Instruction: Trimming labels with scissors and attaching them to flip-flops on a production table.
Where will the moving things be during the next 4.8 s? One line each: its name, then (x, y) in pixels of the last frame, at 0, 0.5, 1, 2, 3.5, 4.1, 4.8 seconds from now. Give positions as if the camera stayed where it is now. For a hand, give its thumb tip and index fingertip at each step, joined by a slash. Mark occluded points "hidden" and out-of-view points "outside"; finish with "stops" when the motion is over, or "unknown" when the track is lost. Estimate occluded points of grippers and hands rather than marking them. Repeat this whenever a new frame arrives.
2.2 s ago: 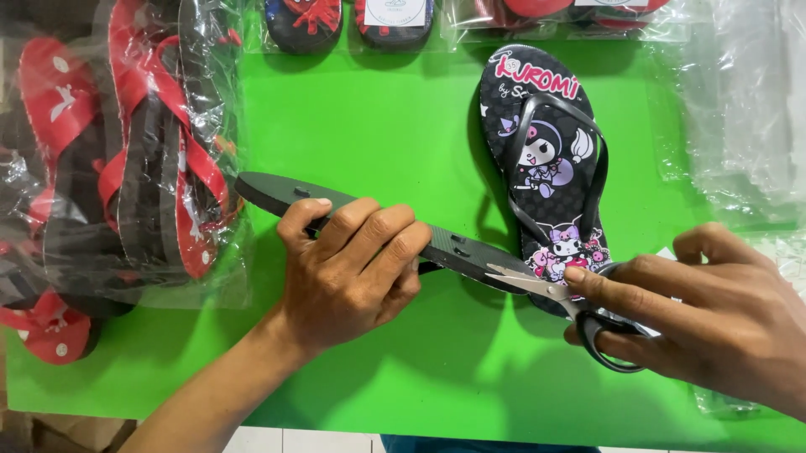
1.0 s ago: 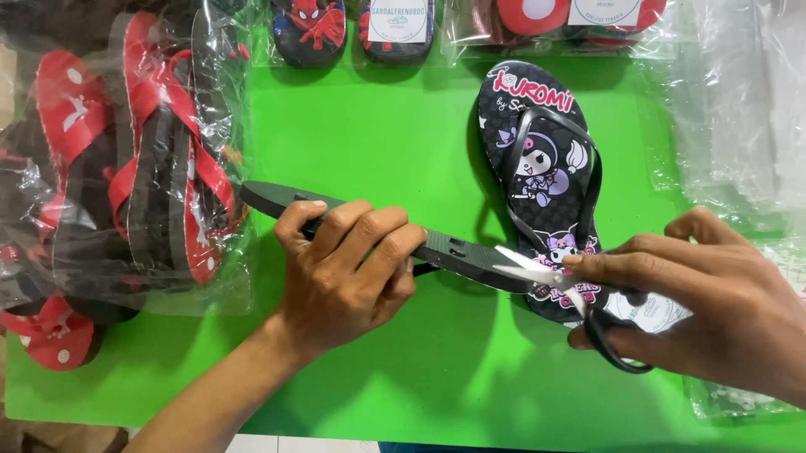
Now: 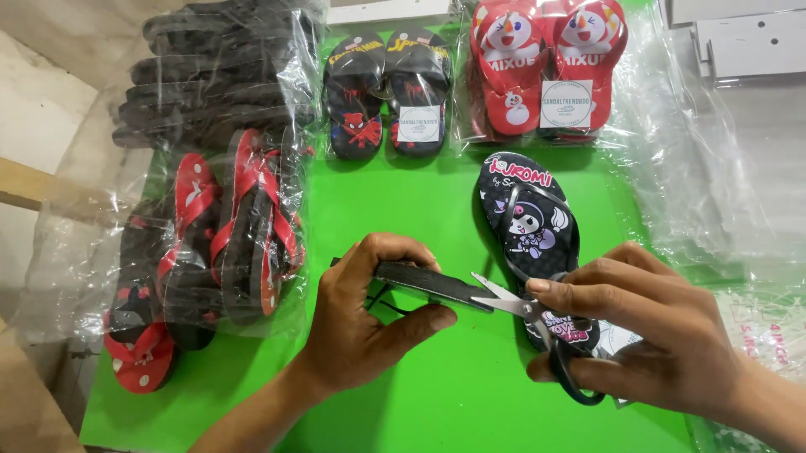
black Kuromi flip-flop: (405, 279) (418, 278) (416, 281) (437, 275) (439, 254) stops
black-handled scissors: (539, 315) (537, 312) (532, 315) (551, 312) (571, 302) (570, 303) (579, 307)
left hand: (451, 312)/(427, 266) (448, 294)/(427, 267) (440, 295)/(417, 268) (460, 297)/(439, 262) (483, 287)/(455, 247) (485, 285)/(454, 245) (494, 297)/(461, 251)
right hand: (537, 381)/(537, 287) (529, 377)/(533, 281) (521, 366)/(533, 288) (558, 351)/(554, 287) (570, 355)/(566, 277) (583, 352)/(572, 278) (595, 357)/(577, 284)

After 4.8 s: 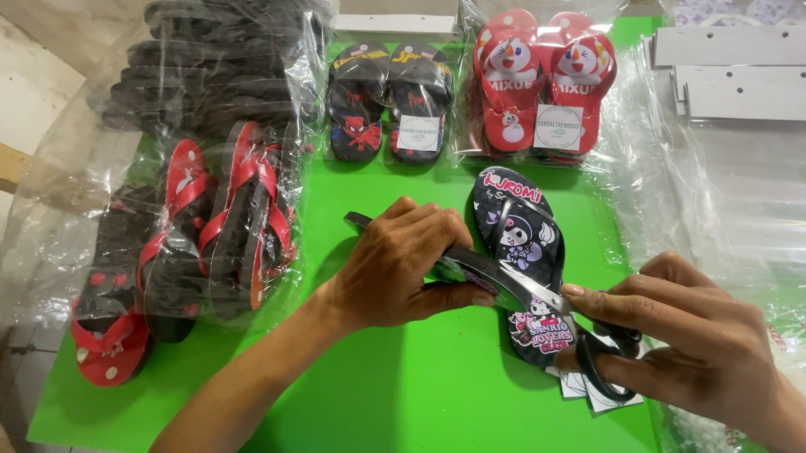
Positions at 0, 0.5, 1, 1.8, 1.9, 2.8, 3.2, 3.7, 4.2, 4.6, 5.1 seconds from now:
black Kuromi flip-flop: (441, 255) (440, 256) (439, 259) (433, 261) (434, 262) (422, 260) (418, 260) (417, 262) (416, 263) (420, 257) (411, 225)
black-handled scissors: (570, 312) (570, 313) (574, 314) (576, 318) (578, 317) (576, 320) (574, 323) (573, 324) (568, 323) (585, 290) (569, 284)
left hand: (493, 298)/(462, 253) (492, 301)/(464, 254) (495, 306)/(466, 259) (496, 309)/(466, 262) (496, 308)/(467, 261) (499, 311)/(464, 267) (498, 312)/(463, 270) (497, 314)/(463, 272) (494, 316)/(465, 278) (498, 299)/(458, 264) (432, 234)/(418, 204)
right hand: (583, 360)/(571, 290) (574, 362)/(571, 289) (587, 364)/(573, 293) (583, 384)/(569, 295) (588, 377)/(572, 298) (581, 370)/(566, 304) (591, 368)/(565, 306) (587, 368)/(563, 308) (587, 365)/(559, 308) (591, 358)/(581, 277) (566, 354)/(569, 270)

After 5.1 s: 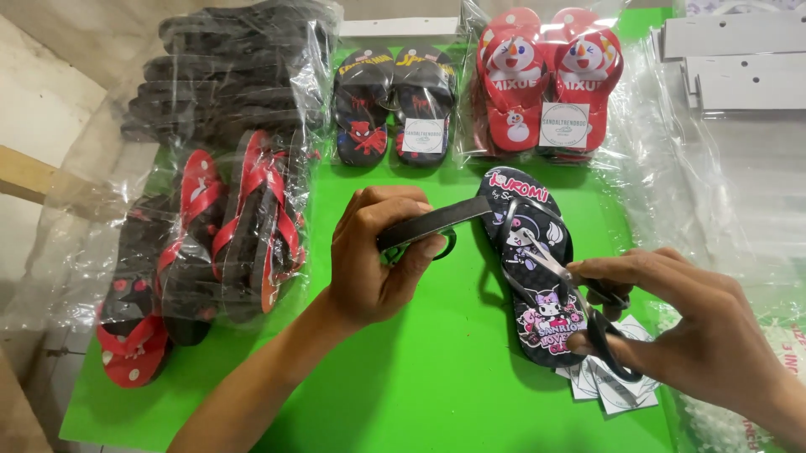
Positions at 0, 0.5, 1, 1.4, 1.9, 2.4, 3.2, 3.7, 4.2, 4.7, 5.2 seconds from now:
black Kuromi flip-flop: (413, 230) (448, 258) (417, 245) (456, 252) (469, 339) (472, 247) (474, 254) (470, 253) (466, 252) (469, 255) (474, 259)
black-handled scissors: (577, 286) (612, 271) (593, 258) (647, 216) (569, 242) (536, 268) (524, 272) (522, 271) (520, 273) (522, 272) (535, 274)
left hand: (434, 239)/(419, 210) (477, 322)/(485, 327) (508, 309)/(502, 305) (468, 279)/(440, 223) (486, 246)/(507, 220) (414, 183)/(426, 181) (414, 205)/(429, 196) (411, 205)/(426, 198) (407, 207)/(425, 200) (414, 213)/(427, 204) (420, 214)/(430, 202)
right hand: (575, 357)/(576, 272) (581, 329)/(564, 260) (549, 296)/(564, 254) (609, 256)/(633, 199) (522, 250)/(538, 205) (501, 331)/(525, 241) (477, 321)/(514, 258) (477, 314)/(511, 266) (480, 329)/(510, 265) (479, 325)/(518, 267) (489, 327)/(534, 271)

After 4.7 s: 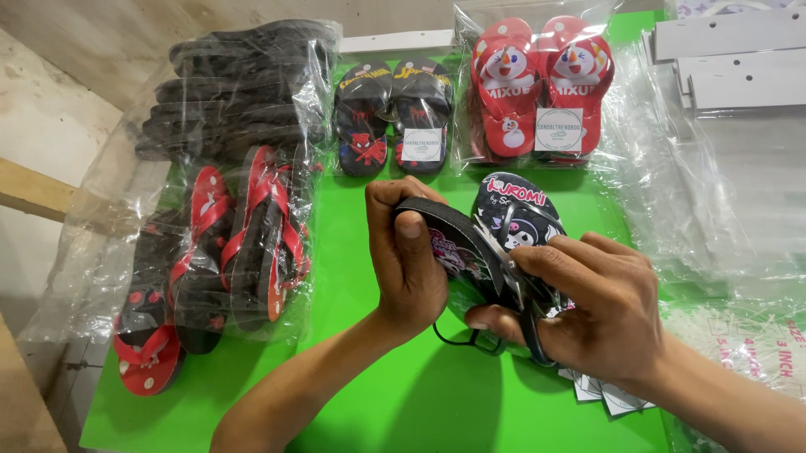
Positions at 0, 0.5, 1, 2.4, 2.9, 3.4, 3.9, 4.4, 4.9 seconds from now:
black Kuromi flip-flop: (460, 258) (464, 261) (461, 277) (467, 279) (468, 280) (469, 280) (470, 275) (453, 249) (496, 239)
black-handled scissors: (514, 273) (526, 274) (538, 285) (564, 284) (570, 284) (578, 277) (571, 275) (537, 252) (610, 213)
left hand: (405, 219)/(420, 211) (410, 220)/(422, 209) (425, 237)/(433, 218) (444, 248)/(441, 220) (451, 251)/(447, 224) (451, 245)/(447, 219) (450, 239)/(446, 215) (383, 160)/(391, 165) (418, 158)/(409, 134)
right hand: (474, 326)/(510, 269) (483, 327)/(526, 272) (494, 337)/(539, 282) (526, 346)/(561, 281) (532, 356)/(563, 282) (553, 347)/(570, 266) (536, 333)/(558, 275) (513, 308)/(497, 252) (569, 247)/(562, 216)

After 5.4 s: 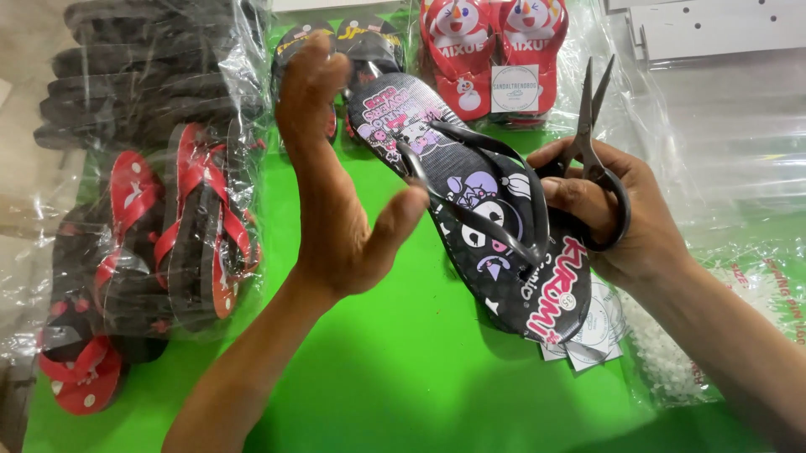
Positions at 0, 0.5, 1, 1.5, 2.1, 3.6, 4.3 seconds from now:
black Kuromi flip-flop: (476, 208) (493, 221) (482, 209) (479, 221) (485, 313) (449, 324) (436, 324)
black-handled scissors: (583, 156) (577, 160) (621, 145) (612, 176) (574, 170) (516, 259) (525, 266)
left hand: (416, 187)/(339, 68) (517, 231)/(544, 217) (485, 212)/(514, 185) (490, 229)/(490, 192) (496, 234)/(475, 258) (422, 295)/(409, 281) (425, 316)/(425, 253)
right hand: (540, 190)/(531, 165) (539, 187)/(527, 173) (572, 190)/(567, 143) (545, 214)/(561, 159) (525, 205)/(527, 179) (476, 269)/(487, 242) (508, 313)/(504, 234)

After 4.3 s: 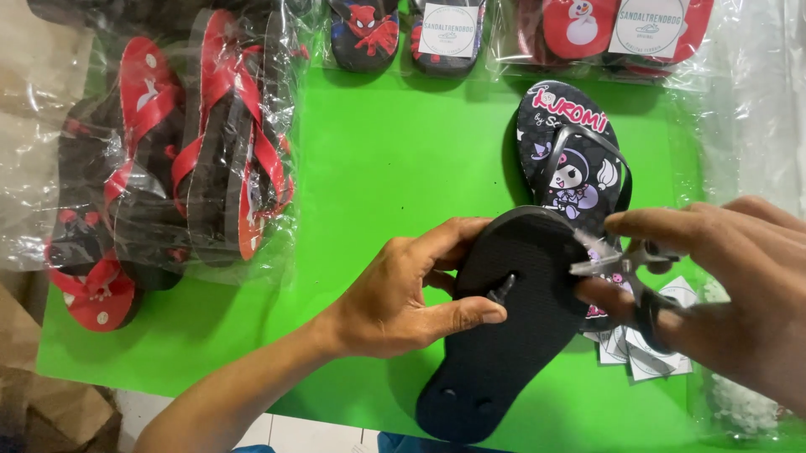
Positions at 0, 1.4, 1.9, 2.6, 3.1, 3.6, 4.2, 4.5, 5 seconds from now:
black Kuromi flip-flop: (510, 325) (437, 354) (436, 353) (433, 355) stops
black-handled scissors: (632, 271) (586, 304) (585, 308) (581, 311) (579, 306) (576, 311) (576, 311) (575, 310) (592, 298)
left hand: (499, 315)/(506, 232) (483, 304)/(531, 240) (486, 307)/(532, 245) (484, 310)/(530, 246) (482, 302)/(525, 242) (482, 306)/(525, 249) (484, 306)/(527, 254) (483, 306)/(528, 257) (481, 299)/(525, 253)
right hand: (591, 319)/(614, 224) (612, 303)/(594, 276) (593, 320)/(586, 283) (593, 319)/(586, 276) (585, 315)/(588, 283) (594, 327)/(582, 279) (594, 323)/(581, 282) (585, 323)/(576, 289) (570, 331)/(598, 301)

